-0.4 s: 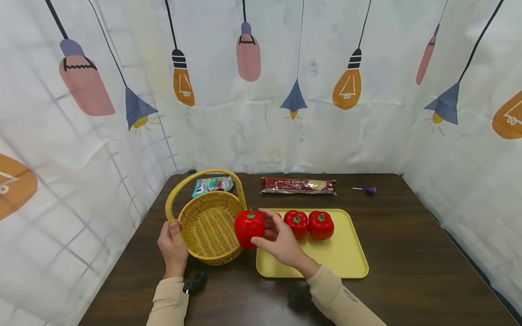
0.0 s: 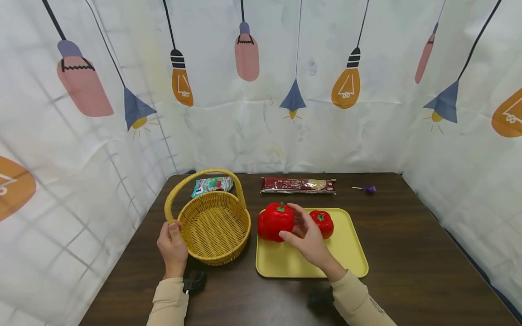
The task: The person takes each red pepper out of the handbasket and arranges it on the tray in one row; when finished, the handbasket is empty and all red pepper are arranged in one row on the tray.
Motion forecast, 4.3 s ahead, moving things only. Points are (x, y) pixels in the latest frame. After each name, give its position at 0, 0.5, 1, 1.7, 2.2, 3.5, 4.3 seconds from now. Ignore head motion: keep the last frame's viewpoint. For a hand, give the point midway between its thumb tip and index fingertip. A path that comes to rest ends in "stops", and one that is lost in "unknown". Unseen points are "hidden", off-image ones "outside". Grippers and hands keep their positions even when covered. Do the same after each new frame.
red bell pepper: (278, 222) (311, 212) (348, 206) (354, 214) (348, 221) stops
left hand: (165, 226) (165, 225) (165, 225) (164, 225) (164, 225) (163, 226) (154, 219)
right hand: (276, 220) (311, 210) (347, 205) (352, 216) (347, 223) (343, 222) (354, 212)

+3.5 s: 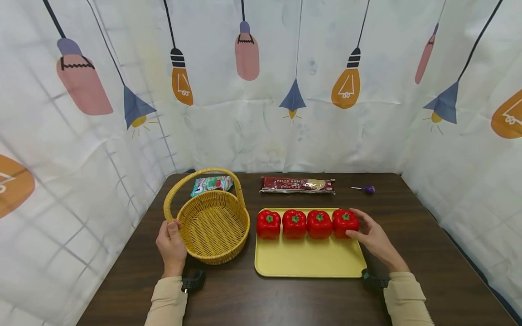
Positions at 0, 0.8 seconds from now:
left hand: (162, 224) (153, 218)
right hand: (342, 222) (353, 212)

